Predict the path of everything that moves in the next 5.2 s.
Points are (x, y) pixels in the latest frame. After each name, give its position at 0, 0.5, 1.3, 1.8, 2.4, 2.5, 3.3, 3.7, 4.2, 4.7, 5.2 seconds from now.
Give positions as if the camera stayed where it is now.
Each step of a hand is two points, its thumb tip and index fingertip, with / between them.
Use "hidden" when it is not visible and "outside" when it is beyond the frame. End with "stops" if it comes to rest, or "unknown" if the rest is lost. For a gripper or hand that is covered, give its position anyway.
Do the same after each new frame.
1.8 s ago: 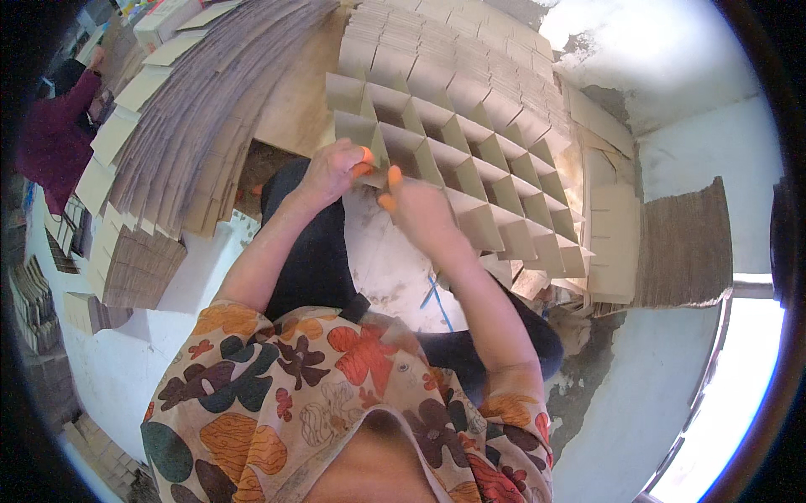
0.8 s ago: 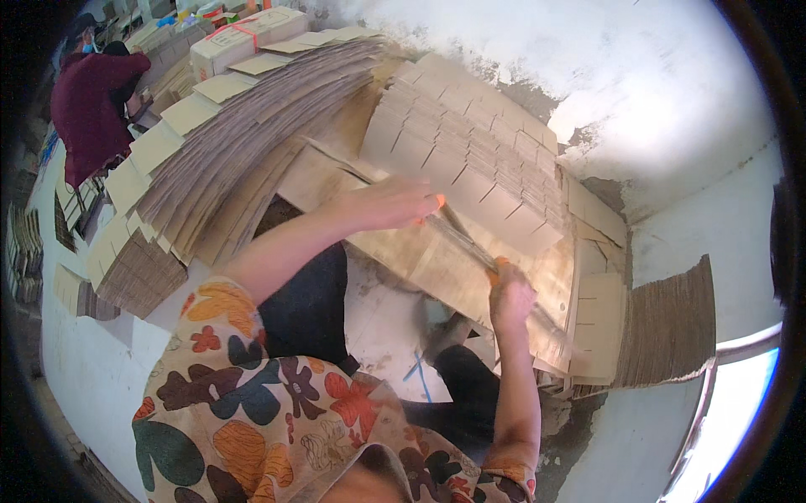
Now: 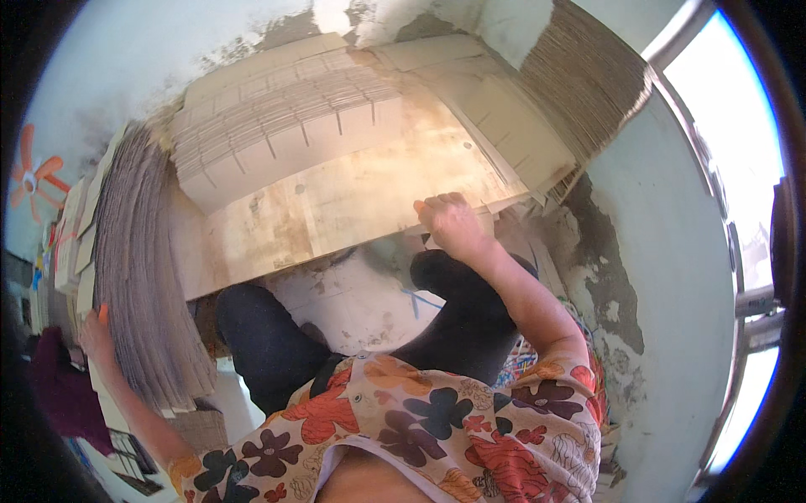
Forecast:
stack of short slotted cardboard strips: (602, 60) (602, 60) (602, 60) (586, 67) (584, 81) (586, 82) (548, 91) (508, 134) (483, 126) stops
short slotted cardboard strip: hidden hidden hidden hidden hidden hidden hidden hidden (464, 168) (481, 132) (449, 69)
left hand: (97, 312)/(91, 319) (214, 259)/(205, 260) (327, 262)/(322, 253) (504, 92)/(498, 86) (595, 92)/(594, 92) (602, 93)/(604, 91) (536, 159)/(502, 135) (503, 196)/(486, 185) (398, 244)/(395, 239) (331, 170)/(318, 158) (349, 125)/(347, 113)
right hand: (431, 219)/(427, 214) (559, 143)/(577, 118) (620, 114)/(627, 114) (622, 55)/(653, 52) (625, 74)/(639, 60) (625, 75)/(639, 61) (581, 114)/(599, 101) (559, 172)/(574, 167) (498, 187)/(508, 170) (515, 158)/(523, 161) (474, 116)/(485, 100)

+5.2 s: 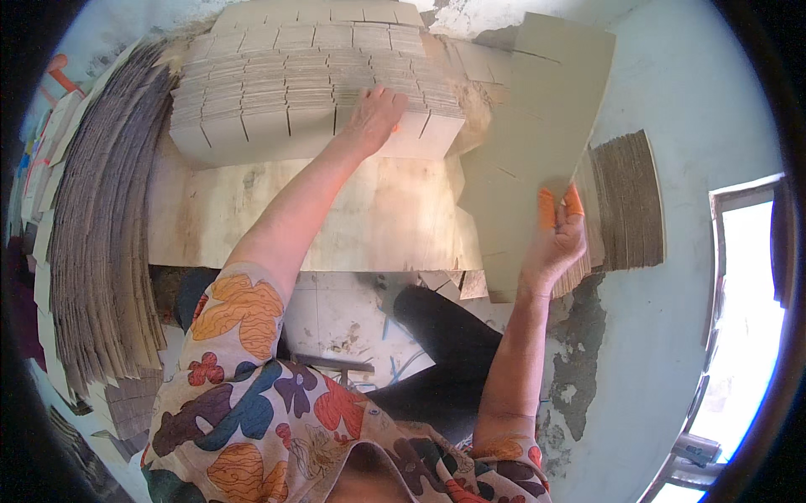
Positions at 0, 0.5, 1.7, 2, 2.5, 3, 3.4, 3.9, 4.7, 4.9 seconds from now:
short slotted cardboard strip: (548, 126) (501, 121) (459, 128) (456, 126) (454, 130) (446, 133) (464, 131) (465, 132) (455, 153) (456, 153)
long slotted cardboard strip: (309, 132) (301, 140) (302, 208) (301, 210) (305, 196) (355, 221) (387, 209) (383, 216) (371, 231) (378, 229)
long slotted cardboard strip: hidden hidden hidden hidden hidden hidden (304, 131) (302, 146) (368, 178) (374, 177)
left hand: (394, 124)/(397, 109) (387, 120)/(388, 119) (407, 194)/(412, 191) (403, 197)/(411, 191) (400, 193)/(410, 187) (423, 200)/(407, 176) (391, 117)/(396, 100) (396, 125)/(401, 121) (412, 118)/(392, 97) (392, 117)/(391, 97)
right hand: (548, 195)/(568, 181) (511, 182)/(532, 165) (464, 195)/(493, 163) (461, 205)/(488, 159) (460, 213)/(488, 162) (449, 213)/(474, 171) (459, 211)/(494, 165) (462, 214)/(498, 168) (454, 231)/(479, 187) (456, 233)/(478, 185)

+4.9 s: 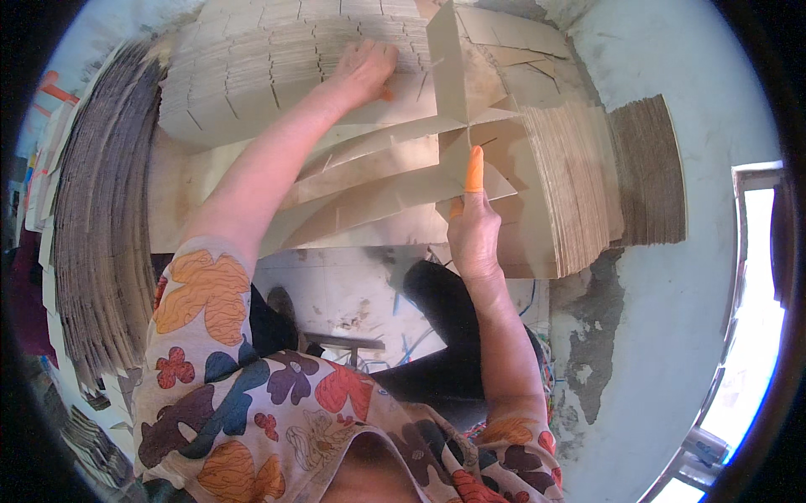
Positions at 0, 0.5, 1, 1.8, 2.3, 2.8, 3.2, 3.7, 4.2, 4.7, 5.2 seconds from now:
short slotted cardboard strip: (455, 116) (447, 116) (456, 116) (454, 136) (464, 184) (431, 197) (447, 230) stops
long slotted cardboard strip: (371, 201) (364, 208) (367, 209) (363, 222) (348, 248) (327, 245) (322, 251) (320, 245) (328, 270) stops
long slotted cardboard strip: (365, 146) (360, 151) (364, 156) (361, 167) (350, 193) (327, 195) (311, 192) stops
long slotted cardboard strip: (292, 107) (282, 104) (285, 103) (301, 115) (317, 136) (294, 152) (300, 147) stops
short slotted cardboard strip: hidden hidden hidden hidden hidden hidden hidden (511, 184) (600, 160) (604, 190) (498, 182)
left hand: (387, 83)/(384, 63) (381, 74)/(385, 68) (384, 75)/(391, 70) (388, 78)/(390, 76) (404, 106)/(407, 106) (385, 140)/(381, 127) (299, 271)/(284, 224) (280, 244)/(269, 235) (338, 253)/(326, 223) (484, 202)/(482, 197) (344, 241)/(333, 213)
right hand: (460, 203)/(480, 150) (456, 207)/(483, 154) (464, 212)/(483, 159) (463, 221)/(482, 169) (479, 255)/(489, 197) (471, 234)/(462, 199) (477, 228)/(481, 189) (540, 221)/(555, 208) (599, 219)/(625, 208) (595, 238)/(622, 236) (541, 245)/(565, 215)

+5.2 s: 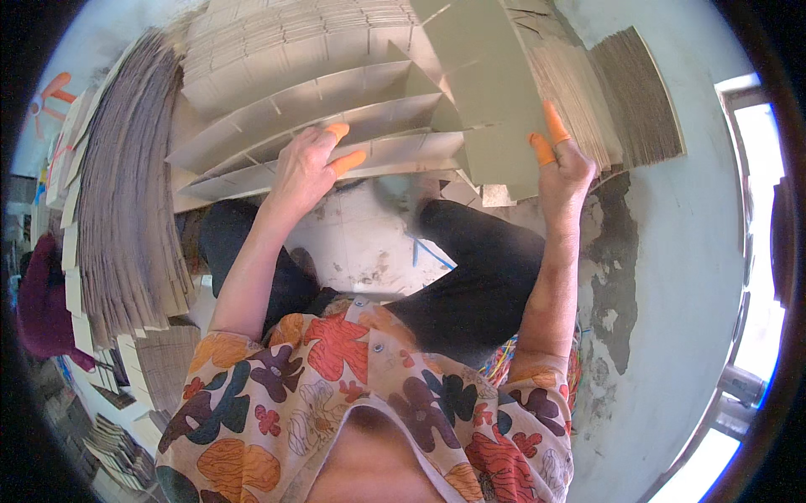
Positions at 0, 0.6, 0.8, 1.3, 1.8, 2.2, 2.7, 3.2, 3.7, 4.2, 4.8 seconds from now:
long slotted cardboard strip: (340, 167) (324, 172) (322, 172) (323, 166) (323, 166) (323, 166) (322, 167) (339, 164) (339, 164) (339, 164) (330, 164)
short slotted cardboard strip: (485, 88) (432, 90) (429, 89) (422, 87) (412, 98) (408, 103) (399, 97) (402, 119) stops
short slotted cardboard strip: hidden hidden hidden hidden hidden hidden hidden (503, 112) (503, 112) (457, 68) (374, 90)
left hand: (357, 153)/(347, 129) (349, 165)/(344, 155) (349, 165)/(344, 155) (335, 119)/(322, 110) (327, 82)/(322, 84) (328, 77)/(329, 74) (374, 156)/(366, 143) (362, 158)/(352, 143) (333, 165)/(320, 148) (337, 166)/(328, 155) (341, 160)/(335, 154)
right hand: (535, 140)/(549, 108) (484, 141)/(489, 124) (481, 137)/(493, 134) (467, 138)/(472, 108) (464, 151)/(461, 115) (449, 143)/(445, 123) (445, 136)/(447, 128) (525, 121)/(523, 112) (543, 148)/(560, 136) (500, 98)/(514, 70) (411, 110)/(400, 59)

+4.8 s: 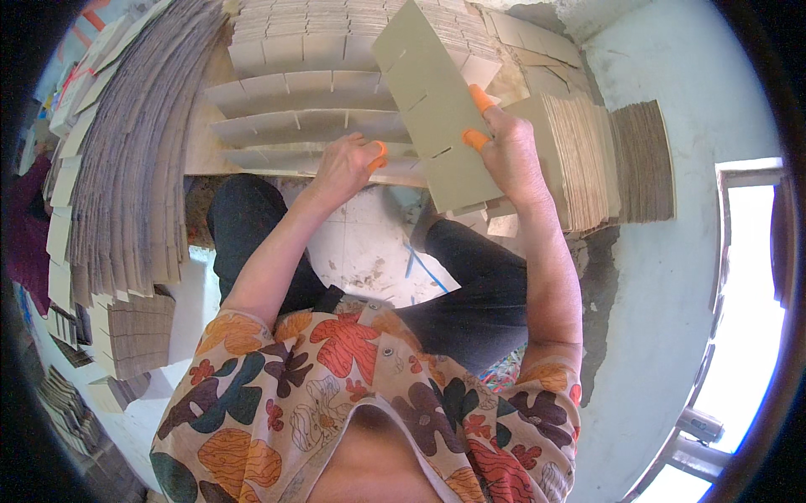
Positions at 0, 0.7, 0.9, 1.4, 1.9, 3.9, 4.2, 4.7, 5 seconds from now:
short slotted cardboard strip: (438, 107) (424, 101) (422, 109) (407, 114) (391, 113) stops
short slotted cardboard strip: hidden hidden hidden hidden hidden (416, 95) (388, 95) stops
short slotted cardboard strip: hidden hidden hidden hidden (526, 143) (185, 121) (203, 119) (212, 117) (221, 117)
left hand: (381, 163)/(378, 156) (384, 161)/(382, 152) (384, 163)/(383, 155) (385, 155)/(381, 149) (384, 166)/(380, 147) (194, 165)/(192, 156) (208, 169)/(205, 159) (217, 163)/(216, 152) (222, 163)/(223, 151)
right hand: (469, 136)/(473, 87) (460, 132)/(461, 96) (449, 140)/(451, 99) (436, 148)/(433, 124) (542, 153)/(550, 143) (443, 108)/(457, 63) (405, 108)/(413, 57) (395, 103)/(396, 65) (394, 106)/(396, 65)

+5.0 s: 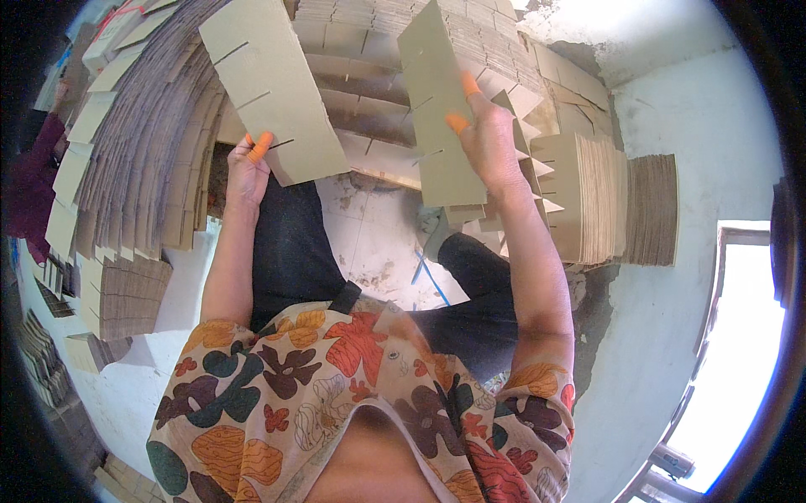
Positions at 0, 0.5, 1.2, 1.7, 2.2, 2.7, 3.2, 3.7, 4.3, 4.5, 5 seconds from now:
long slotted cardboard strip: (390, 160) (390, 160) (390, 160) (390, 160) (370, 155) (367, 156) (365, 156) (365, 155) (409, 167) stops
short slotted cardboard strip: (441, 107) (434, 114) (411, 128) hidden hidden hidden hidden (413, 112) stops
short slotted cardboard strip: (272, 91) (274, 93) (276, 88) (409, 78) (400, 91) (386, 92) (381, 95) (369, 107) (367, 116) stops
short slotted cardboard strip: hidden hidden hidden hidden hidden hidden hidden hidden (576, 182) (576, 182) (593, 199)
left hand: (263, 137)/(265, 125) (266, 139)/(268, 127) (266, 134)/(267, 122) (339, 117)/(340, 105) (344, 142)/(343, 133) (345, 140)/(343, 134) (343, 139)/(339, 138) (348, 140)/(349, 131) (348, 146)/(351, 128) (345, 146)/(346, 121) (341, 144)/(341, 122)
right hand: (453, 120)/(463, 82) (447, 117)/(452, 95) (421, 141)/(426, 142) (434, 149)/(470, 93) (435, 148)/(440, 105) (416, 142)/(419, 108) (412, 147)/(411, 114) (394, 152)/(391, 131) (543, 170)/(553, 157) (575, 220)/(594, 214) (574, 219)/(585, 226)

